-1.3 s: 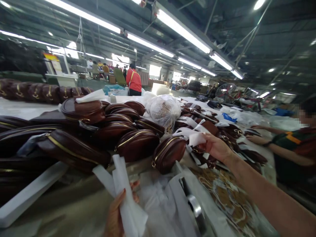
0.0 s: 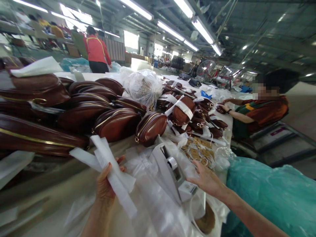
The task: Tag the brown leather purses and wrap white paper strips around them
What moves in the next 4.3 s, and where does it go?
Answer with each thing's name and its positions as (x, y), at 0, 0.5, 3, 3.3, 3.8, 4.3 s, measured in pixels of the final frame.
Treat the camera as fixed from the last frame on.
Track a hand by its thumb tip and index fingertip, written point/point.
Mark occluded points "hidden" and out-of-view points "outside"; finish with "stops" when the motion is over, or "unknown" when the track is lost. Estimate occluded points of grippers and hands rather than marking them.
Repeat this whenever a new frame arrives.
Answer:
bunch of white paper strips: (112, 172) (113, 174) hidden hidden hidden outside
crumpled white paper strip: (189, 169) (184, 142) (314, 225) hidden hidden hidden
right hand: (189, 178)/(190, 162) (191, 144)/(187, 139) outside outside outside outside

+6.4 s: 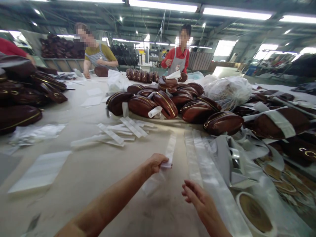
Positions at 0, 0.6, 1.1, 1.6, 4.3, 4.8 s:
bunch of white paper strips: (169, 155) (170, 185) (168, 166) (168, 166) hidden hidden
brown leather purse: (142, 107) (142, 107) (142, 107) (142, 107) (142, 104) (142, 96)
left hand: (171, 155)/(172, 158) (172, 206)/(171, 203) (171, 214)/(162, 214) (163, 100)/(168, 97) (153, 105)/(153, 102) (139, 87)/(143, 89)
right hand: (188, 189)/(185, 185) (169, 148)/(173, 146) (170, 145)/(175, 138) (171, 150)/(172, 146) unknown

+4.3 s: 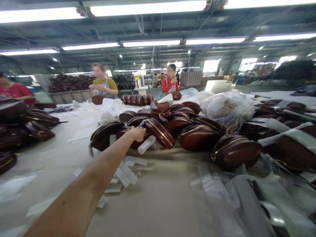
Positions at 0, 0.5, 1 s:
brown leather purse: (130, 137) (126, 133) outside
left hand: (144, 137)/(144, 132) (122, 123)/(127, 123) (101, 215)/(113, 208)

